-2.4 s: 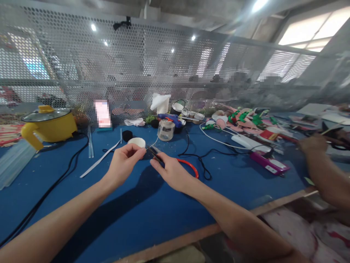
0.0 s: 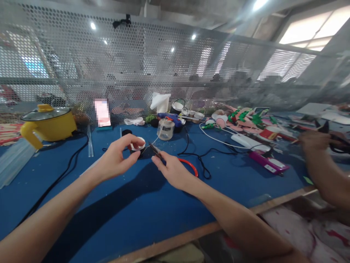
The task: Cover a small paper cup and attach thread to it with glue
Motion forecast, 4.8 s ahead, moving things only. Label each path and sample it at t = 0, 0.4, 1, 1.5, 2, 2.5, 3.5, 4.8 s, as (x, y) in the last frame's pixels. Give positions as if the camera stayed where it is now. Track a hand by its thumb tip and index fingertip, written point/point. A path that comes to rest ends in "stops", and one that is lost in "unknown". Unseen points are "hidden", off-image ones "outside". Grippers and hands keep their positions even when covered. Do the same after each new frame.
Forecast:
thin silver wire: (153, 143) (153, 143) (153, 143) (152, 144) (154, 144) (158, 143) (160, 144) (165, 145)
left hand: (142, 150)/(145, 146) (144, 152)/(142, 153) (142, 152)/(143, 150) (148, 150)/(144, 155) (147, 149)/(145, 154) stops
right hand: (152, 157)/(154, 162) (151, 159)/(153, 165) (152, 157)/(154, 163) (152, 157)/(152, 160) (151, 159)/(153, 163) (151, 158)/(154, 164) (152, 159)/(156, 166) (152, 159)/(157, 168)

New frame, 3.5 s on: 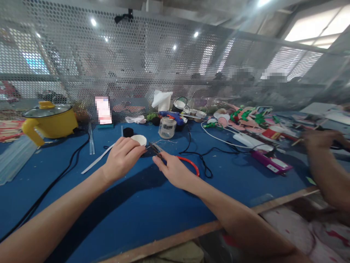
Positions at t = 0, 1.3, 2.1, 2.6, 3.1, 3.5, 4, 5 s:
small black pliers: (160, 156) (160, 157) (161, 155) (159, 157) (161, 157) (160, 157) (160, 156) (156, 164)
thin silver wire: (161, 142) (167, 143) (171, 135) (159, 136) (158, 134) (157, 137) (158, 134) (144, 130)
left hand: (144, 152)/(146, 153) (146, 152)/(147, 150) (147, 152)/(148, 148) (150, 148)/(146, 156) (148, 153)/(150, 153) (148, 153)/(147, 157) (152, 151)/(147, 157) (139, 141)/(141, 141)
right hand: (153, 157)/(157, 164) (153, 157)/(159, 166) (154, 156)/(158, 166) (153, 158)/(154, 163) (154, 157)/(156, 164) (153, 157)/(156, 166) (153, 157)/(153, 160) (151, 164)/(148, 176)

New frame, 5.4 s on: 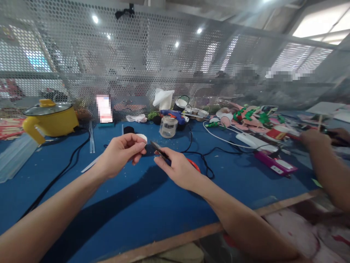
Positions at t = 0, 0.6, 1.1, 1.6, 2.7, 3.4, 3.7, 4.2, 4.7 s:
left hand: (148, 143)/(145, 145) (151, 149)/(147, 150) (148, 150)/(146, 153) (149, 149)/(151, 155) (151, 153)/(149, 158) (150, 156)/(152, 159) (150, 156)/(148, 164) (151, 155)/(145, 159) (147, 150)/(146, 154)
right hand: (155, 157)/(154, 155) (154, 158)/(156, 163) (154, 158)/(159, 166) (155, 159)/(156, 163) (153, 160)/(155, 166) stops

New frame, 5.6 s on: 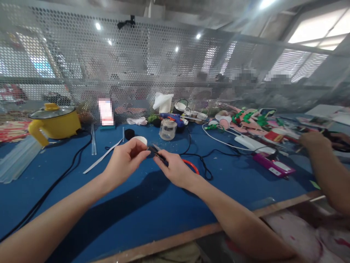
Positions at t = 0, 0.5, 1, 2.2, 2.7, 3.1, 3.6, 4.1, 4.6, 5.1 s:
thin silver wire: hidden hidden hidden (147, 149) (131, 184) (125, 186) (129, 182) (130, 180) (148, 150) (148, 150)
right hand: (154, 158)/(156, 163) (151, 159)/(153, 163) (154, 160)/(155, 161) (150, 160)/(154, 166) (149, 164)/(152, 162) (151, 165)/(154, 161) (151, 160)/(153, 165) (151, 162)/(155, 155) (151, 162)/(154, 157) (151, 161)/(153, 163)

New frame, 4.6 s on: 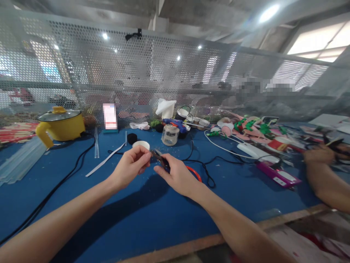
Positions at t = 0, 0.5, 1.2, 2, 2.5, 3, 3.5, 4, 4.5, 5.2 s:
thin silver wire: (151, 154) (152, 155) (151, 153) (152, 155) (151, 156) (136, 175) (136, 178) (136, 180) (136, 185) (138, 184)

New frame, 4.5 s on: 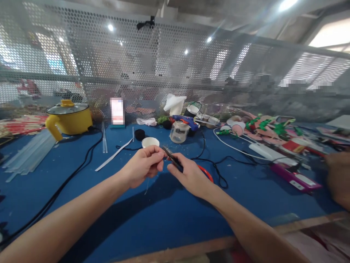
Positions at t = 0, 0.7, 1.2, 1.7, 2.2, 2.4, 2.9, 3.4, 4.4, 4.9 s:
small black pliers: (176, 161) (174, 160) (173, 160) (151, 174) (151, 186) stops
thin silver wire: (148, 181) (150, 180) (148, 179) (130, 141) (157, 138) (165, 147) (164, 153) (164, 156) stops
left hand: (167, 151)/(162, 157) (167, 151)/(164, 156) (166, 151)/(163, 156) (140, 128)/(142, 128) (157, 143)/(155, 145) (165, 149)/(162, 152) (167, 155)/(168, 159) (169, 158)/(167, 164) (169, 161)/(165, 167) (168, 159)/(164, 166)
right hand: (167, 164)/(167, 160) (167, 161)/(168, 165) (166, 161)/(166, 165) (144, 183)/(149, 173) (148, 164)/(148, 155) (166, 143)/(162, 143) (167, 146)/(168, 147) (166, 150)/(169, 152) stops

